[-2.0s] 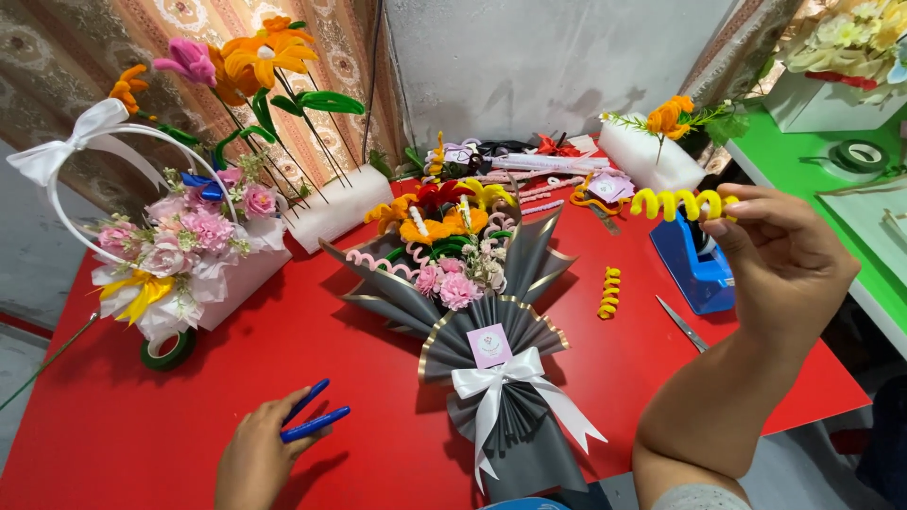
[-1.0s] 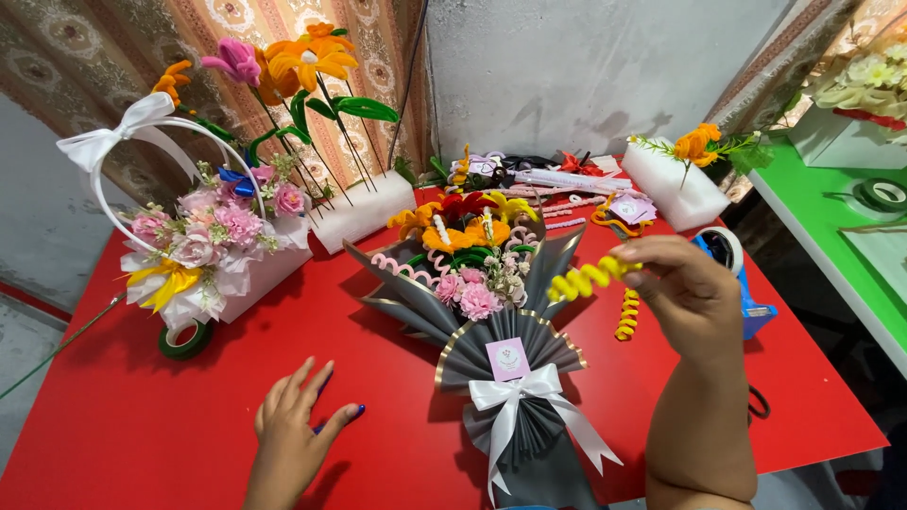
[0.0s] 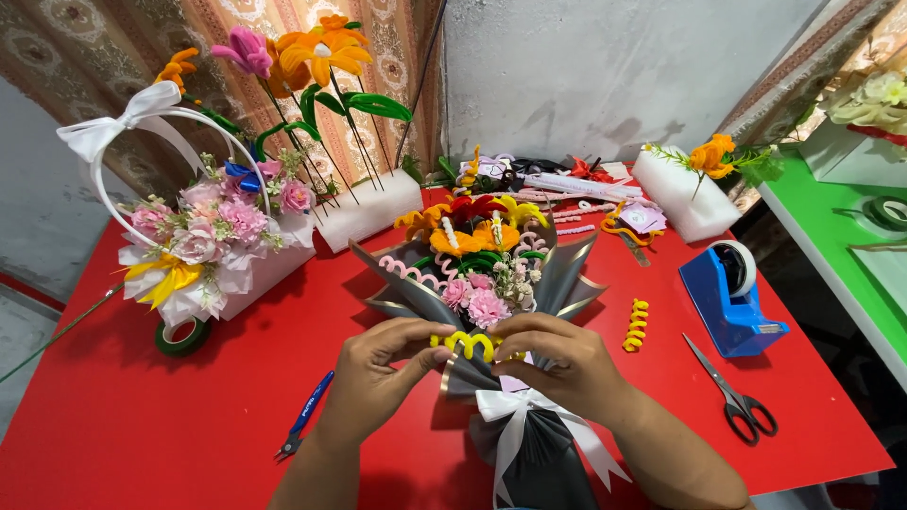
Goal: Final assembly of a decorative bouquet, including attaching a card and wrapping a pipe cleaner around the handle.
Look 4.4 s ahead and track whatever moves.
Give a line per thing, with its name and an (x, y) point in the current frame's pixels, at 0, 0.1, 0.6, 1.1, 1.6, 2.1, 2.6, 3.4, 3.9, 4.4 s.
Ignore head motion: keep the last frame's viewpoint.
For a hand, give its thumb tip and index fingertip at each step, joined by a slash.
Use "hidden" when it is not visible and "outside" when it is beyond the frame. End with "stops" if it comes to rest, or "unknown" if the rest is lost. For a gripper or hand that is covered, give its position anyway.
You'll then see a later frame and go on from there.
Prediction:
yellow pipe cleaner: (471, 344) (465, 340) (445, 332) (428, 323) (410, 254) (409, 254) (408, 256) (413, 260) stops
left hand: (448, 356)/(454, 332) (441, 348)/(445, 325) (403, 320)/(407, 312) (380, 290)/(380, 285) (386, 214)/(389, 209) (385, 217)/(391, 214) (380, 233)/(384, 232) (385, 234)/(388, 237) (397, 246)/(397, 238) (404, 251)/(402, 248)
right hand: (496, 372)/(495, 357) (505, 361)/(500, 349) (502, 358)/(503, 353) (490, 356)/(498, 361) (537, 312)/(542, 316) (545, 317)/(548, 319) (540, 313)/(544, 314) (510, 322)/(509, 319) (474, 295)/(467, 288) (429, 290)/(436, 287)

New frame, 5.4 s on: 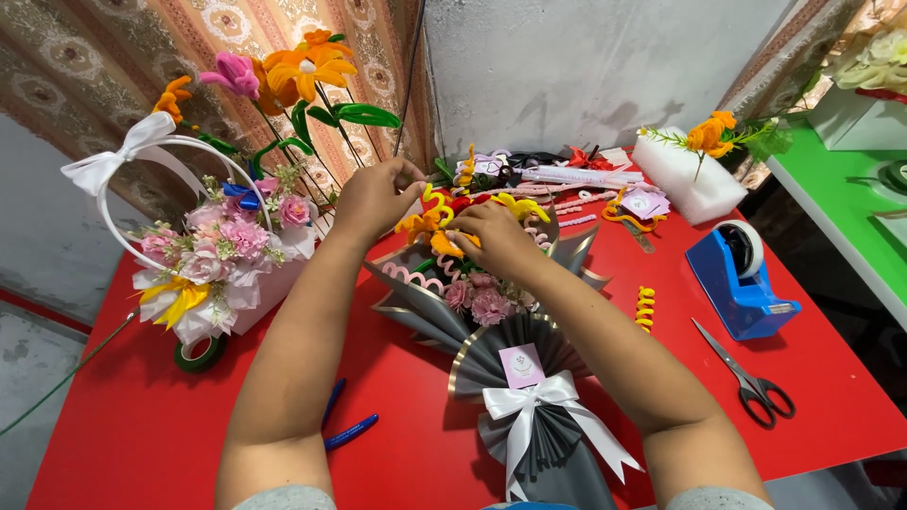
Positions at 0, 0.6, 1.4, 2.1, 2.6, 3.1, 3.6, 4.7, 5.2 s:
yellow pipe cleaner: (444, 213) (456, 234) hidden hidden hidden hidden hidden (475, 267) (475, 267)
yellow pipe cleaner: (645, 310) (645, 310) (645, 310) (645, 310) (645, 310) (645, 310) (645, 310) (642, 314) (639, 255)
left hand: (420, 191)/(420, 184) (452, 209)/(448, 205) (454, 258)/(449, 256) (444, 260)/(436, 257) (445, 263)/(452, 244) (448, 262)/(457, 257) (451, 265)/(453, 257) (394, 431)/(393, 402) (400, 414)/(407, 394)
right hand: (449, 235)/(449, 231) (478, 258)/(476, 255) (484, 257)/(483, 255) (480, 265)/(476, 265) (475, 267)/(473, 263) (475, 267)/(476, 262) (472, 271)/(479, 260) (633, 327)/(637, 317) (632, 287)/(637, 279)

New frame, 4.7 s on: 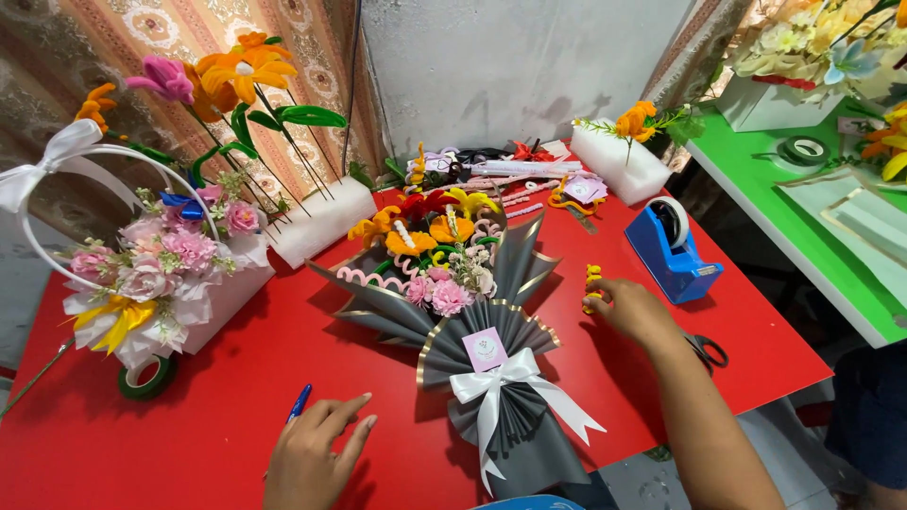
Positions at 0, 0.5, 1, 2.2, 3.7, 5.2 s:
yellow pipe cleaner: (592, 288) (584, 231) (442, 385) (441, 389) (460, 389) (456, 347)
left hand: (370, 423)/(367, 395) (376, 400)/(380, 381) (429, 394)/(427, 370) (409, 407)/(404, 400) (482, 416)/(463, 383) (446, 370)/(440, 338)
right hand: (586, 299)/(588, 291) (581, 261)/(584, 254) (483, 407)/(464, 396) (499, 398)/(476, 380) (501, 388)/(491, 396) (501, 344)/(487, 320)

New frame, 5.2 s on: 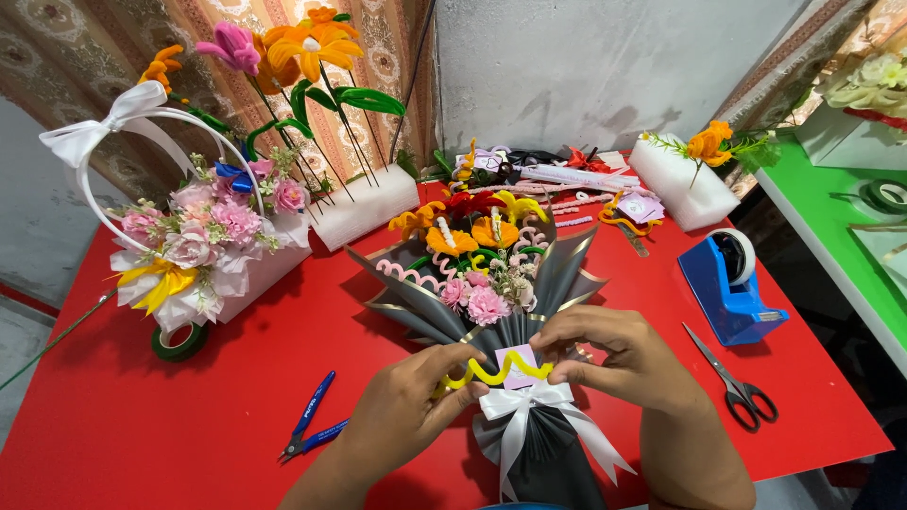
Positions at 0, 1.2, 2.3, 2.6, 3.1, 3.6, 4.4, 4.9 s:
yellow pipe cleaner: (496, 371) (557, 335) (506, 431) (506, 439) (509, 467) (525, 351) (585, 354) (574, 350)
left hand: (483, 393)/(478, 356) (492, 406)/(502, 342) (466, 450)/(451, 446) (435, 467)/(413, 467) (362, 507)/outside (453, 422)/(442, 422) (335, 447)/(305, 397) (334, 451)/(304, 438)
right hand: (548, 378)/(535, 349) (494, 404)/(480, 386) (531, 421)/(527, 418) (581, 420)/(567, 414) (661, 430)/(638, 422) (607, 366)/(598, 287) (617, 349)/(585, 326) (581, 356)/(589, 340)

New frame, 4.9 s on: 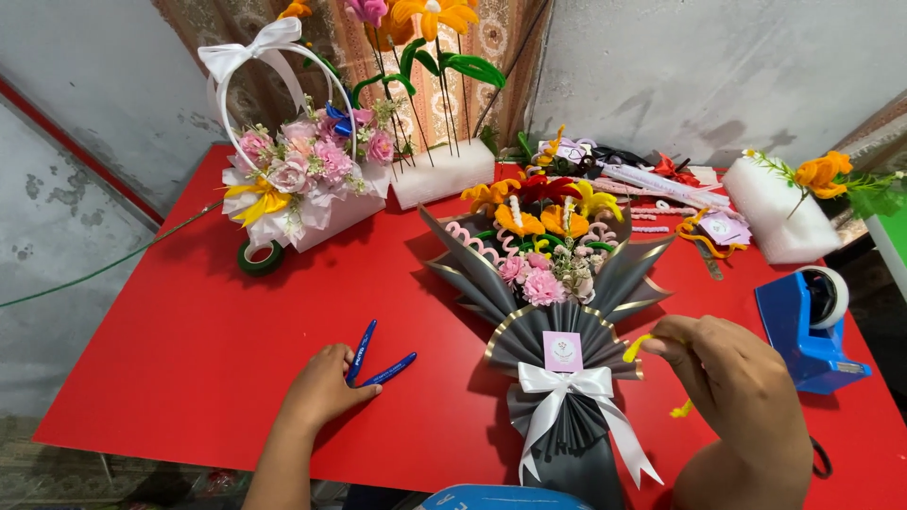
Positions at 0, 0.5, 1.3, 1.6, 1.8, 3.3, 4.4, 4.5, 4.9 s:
yellow pipe cleaner: (645, 344) (702, 336) (677, 291) (672, 278) (683, 275) (610, 352) (584, 341) (586, 342) (592, 360)
blue-handled cutting pliers: (363, 368) (419, 340) (551, 335) (557, 339) (556, 340) (560, 316) (562, 330) (563, 332) (566, 356)
left hand: (379, 390)/(354, 372) (443, 368)/(423, 338) (562, 358)/(574, 343) (566, 365)/(580, 354) (567, 359)/(580, 360) (564, 382)/(578, 327) (577, 364)/(581, 341) (575, 366)/(580, 344) (578, 384)/(581, 370)
right hand: (651, 351)/(663, 338) (676, 342)/(700, 346) (574, 388)/(586, 377) (584, 391)/(588, 371) (577, 378)/(589, 356) (611, 369)/(600, 351) (596, 342)/(578, 342) (597, 341)/(596, 351) (592, 357)/(587, 356)

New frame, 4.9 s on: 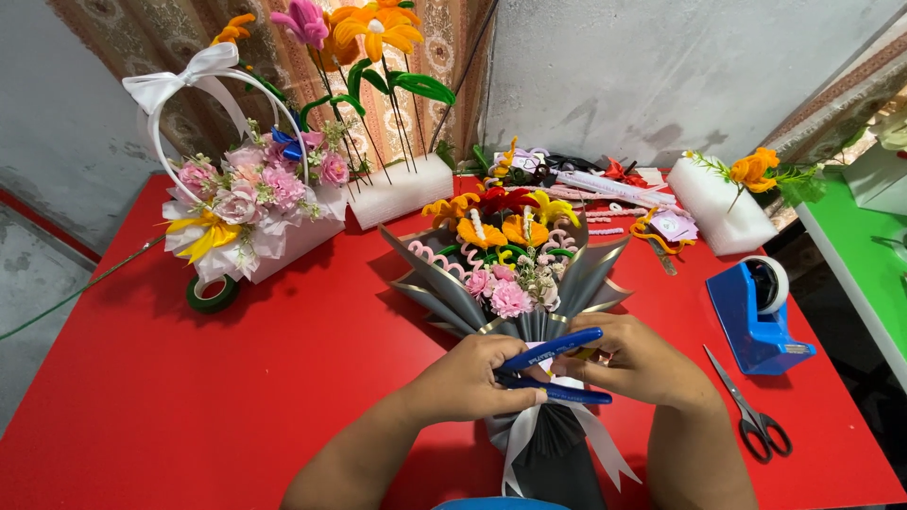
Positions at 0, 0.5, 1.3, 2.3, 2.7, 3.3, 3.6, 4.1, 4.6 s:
yellow pipe cleaner: (556, 371) (536, 344) (555, 374) (541, 379) (536, 334) (538, 375) (536, 339) (522, 326) (533, 343)
blue-handled cutting pliers: (529, 373) (508, 323) (527, 378) (513, 364) (508, 326) (507, 354) (506, 331) (480, 309) (501, 333)
left hand: (544, 398)/(547, 382) (526, 347)/(530, 323) (539, 411)/(548, 391) (525, 398)/(536, 372) (527, 348)/(529, 325) (526, 395)/(532, 363) (520, 356)/(524, 340) (503, 333)/(508, 315) (523, 361)/(524, 335)
right hand: (555, 369)/(551, 368) (553, 371)/(550, 354) (569, 362)/(564, 352) (568, 343)/(539, 338) (554, 351)/(556, 339) (557, 336)/(543, 332) (561, 333)/(561, 332) (561, 346)/(541, 330) (568, 339)/(556, 329)

